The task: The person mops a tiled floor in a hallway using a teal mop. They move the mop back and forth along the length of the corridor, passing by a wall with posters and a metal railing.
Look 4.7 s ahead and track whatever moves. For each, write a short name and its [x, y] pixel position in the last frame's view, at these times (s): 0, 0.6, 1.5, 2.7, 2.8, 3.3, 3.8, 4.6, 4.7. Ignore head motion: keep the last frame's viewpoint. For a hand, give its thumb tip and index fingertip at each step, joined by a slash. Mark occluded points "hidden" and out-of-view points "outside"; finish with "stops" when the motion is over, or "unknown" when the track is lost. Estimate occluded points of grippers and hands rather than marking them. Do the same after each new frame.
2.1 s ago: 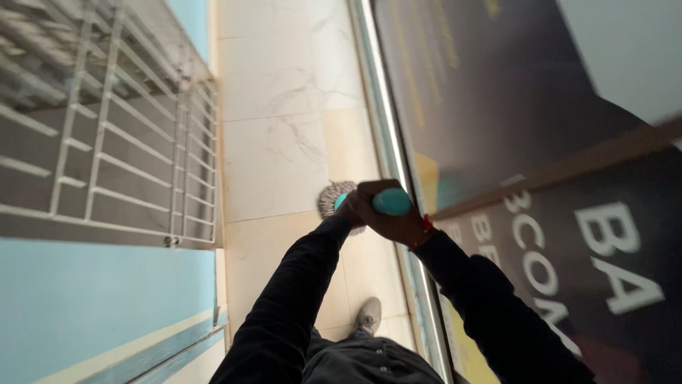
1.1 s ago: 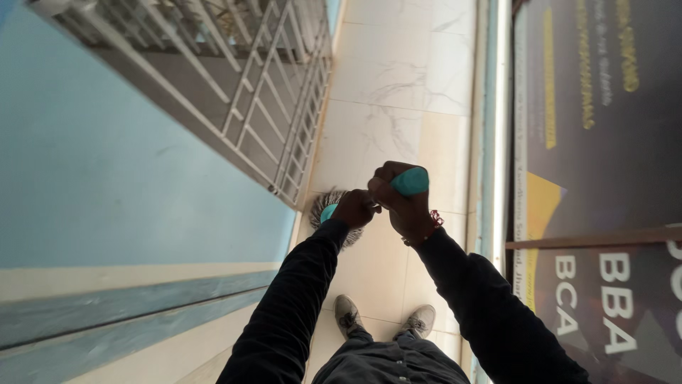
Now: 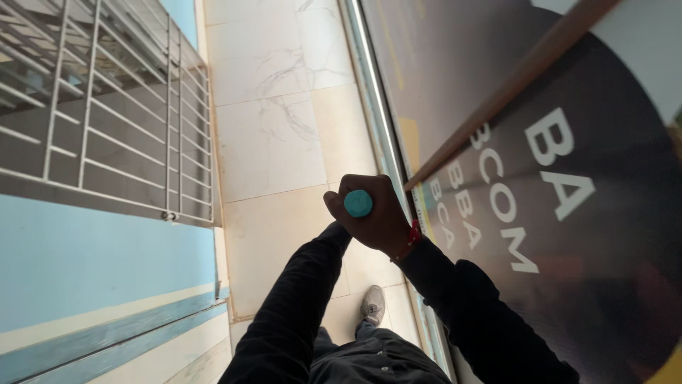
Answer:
teal spin mop: [358, 203] [335, 194] [341, 166] [297, 160] [289, 165] [300, 166] [362, 151] [324, 174] [308, 185]
left hand: [386, 206]/[386, 201] [328, 189]/[326, 189] [316, 176]/[321, 174] [307, 177]/[304, 170] [294, 180]/[291, 172] [291, 175]/[290, 178] [374, 169]/[374, 163] [310, 184]/[308, 182] [294, 191]/[292, 189]
right hand: [327, 199]/[348, 213] [292, 193]/[307, 200] [295, 164]/[305, 177] [245, 169]/[260, 168] [233, 175]/[250, 173] [243, 158]/[260, 168] [328, 136]/[343, 145] [277, 189]/[294, 191] [262, 204]/[278, 205]

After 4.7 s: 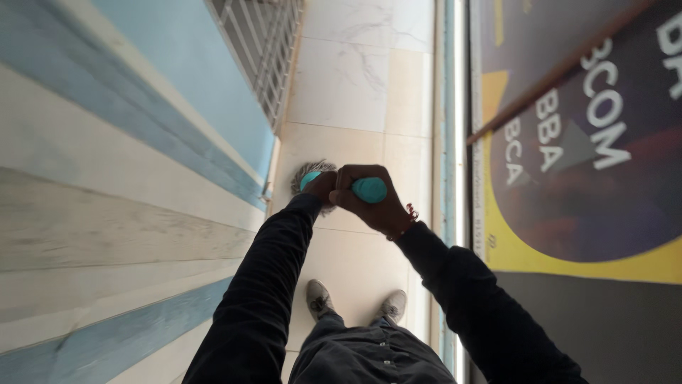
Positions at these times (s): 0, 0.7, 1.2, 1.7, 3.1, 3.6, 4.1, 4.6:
teal spin mop: [367, 189] [409, 194] [421, 205] [396, 165] [449, 169] [381, 160] [387, 152] [444, 150]
left hand: [345, 193]/[342, 191] [382, 201]/[382, 202] [430, 199]/[436, 200] [374, 189]/[380, 196] [441, 166]/[444, 170] [363, 177]/[363, 175] [358, 175]/[364, 182] [429, 175]/[419, 166]
right hand: [333, 197]/[348, 202] [379, 207]/[396, 215] [407, 208]/[427, 214] [355, 183]/[372, 189] [428, 160]/[445, 163] [343, 171]/[364, 172] [346, 163]/[363, 171] [415, 149]/[427, 160]

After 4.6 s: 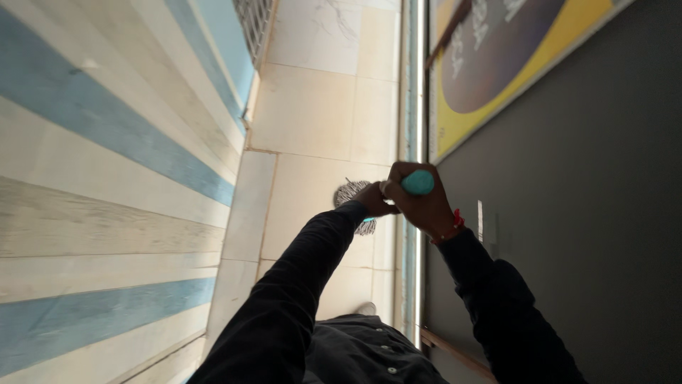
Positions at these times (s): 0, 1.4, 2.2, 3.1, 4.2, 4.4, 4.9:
teal spin mop: [415, 183] [282, 172] [427, 145] [334, 149] [431, 138] [421, 133] [350, 120]
left hand: [403, 208]/[393, 198] [307, 185]/[301, 176] [423, 175]/[420, 169] [322, 180]/[327, 181] [423, 167]/[423, 164] [409, 165]/[407, 157] [344, 151]/[343, 152]
right hand: [384, 184]/[396, 195] [241, 186]/[256, 189] [402, 144]/[413, 154] [296, 165]/[314, 168] [408, 138]/[421, 145] [391, 130]/[402, 139] [311, 125]/[327, 130]

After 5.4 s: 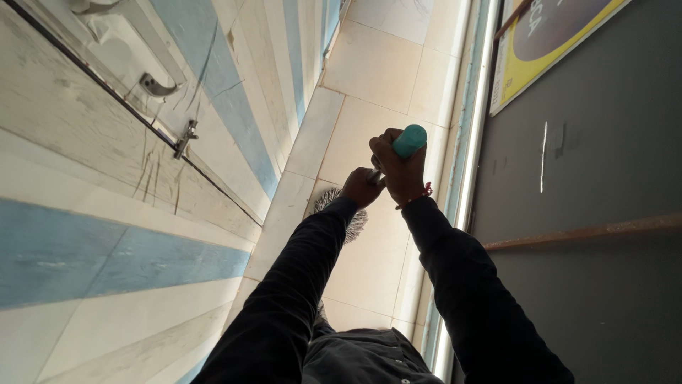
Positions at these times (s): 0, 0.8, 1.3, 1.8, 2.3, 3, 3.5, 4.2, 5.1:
teal spin mop: [406, 144] [323, 161] [355, 164] [447, 159] [567, 177] [448, 163] [504, 178] [435, 196] [455, 203]
left hand: [388, 180]/[378, 185] [339, 188]/[334, 175] [357, 195]/[354, 190] [413, 184]/[406, 188] [497, 215]/[482, 214] [418, 190]/[410, 191] [451, 221]/[434, 212] [400, 211]/[393, 204] [421, 219]/[411, 222]
right hand: [373, 142]/[392, 161] [290, 163]/[302, 174] [323, 169]/[335, 181] [421, 157]/[431, 174] [543, 172]/[554, 194] [413, 168]/[421, 186] [471, 192]/[483, 215] [397, 211]/[407, 223] [421, 203]/[424, 219]

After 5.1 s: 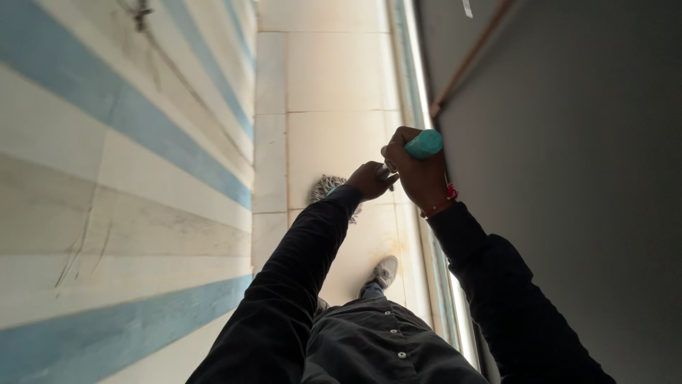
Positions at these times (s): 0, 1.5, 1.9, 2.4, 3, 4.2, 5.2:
teal spin mop: [420, 146] [455, 153] [409, 142] [365, 131] [482, 122] [393, 131] [421, 130]
left hand: [397, 176]/[389, 182] [433, 188]/[423, 184] [379, 171]/[371, 175] [340, 162]/[336, 167] [454, 163]/[442, 170] [380, 153]/[375, 154] [400, 160]/[399, 157]
right hand: [386, 147]/[393, 160] [427, 165]/[433, 176] [375, 157]/[388, 162] [322, 142]/[337, 150] [449, 118]/[454, 131] [353, 137]/[370, 141] [386, 137]/[398, 148]

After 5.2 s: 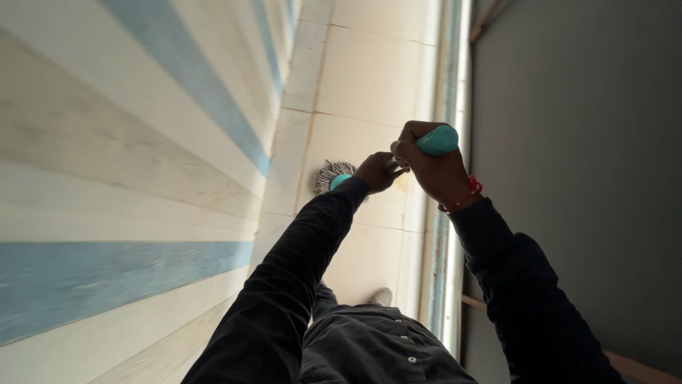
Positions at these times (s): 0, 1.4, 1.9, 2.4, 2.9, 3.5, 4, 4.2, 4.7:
teal spin mop: [432, 143] [405, 133] [366, 139] [414, 140] [466, 139] [386, 103] [350, 101] [369, 91] [457, 91]
left hand: [406, 169]/[406, 166] [382, 170]/[374, 174] [333, 181]/[330, 186] [388, 169]/[383, 169] [434, 162]/[429, 160] [378, 149]/[377, 144] [329, 139]/[320, 142] [355, 126]/[348, 127] [453, 133]/[453, 122]
right hand: [394, 147]/[404, 160] [363, 134]/[379, 145] [316, 148]/[335, 160] [380, 136]/[396, 152] [441, 123]/[452, 140] [347, 99]/[361, 110] [303, 97]/[318, 108] [331, 78]/[348, 90] [446, 62]/[457, 72]

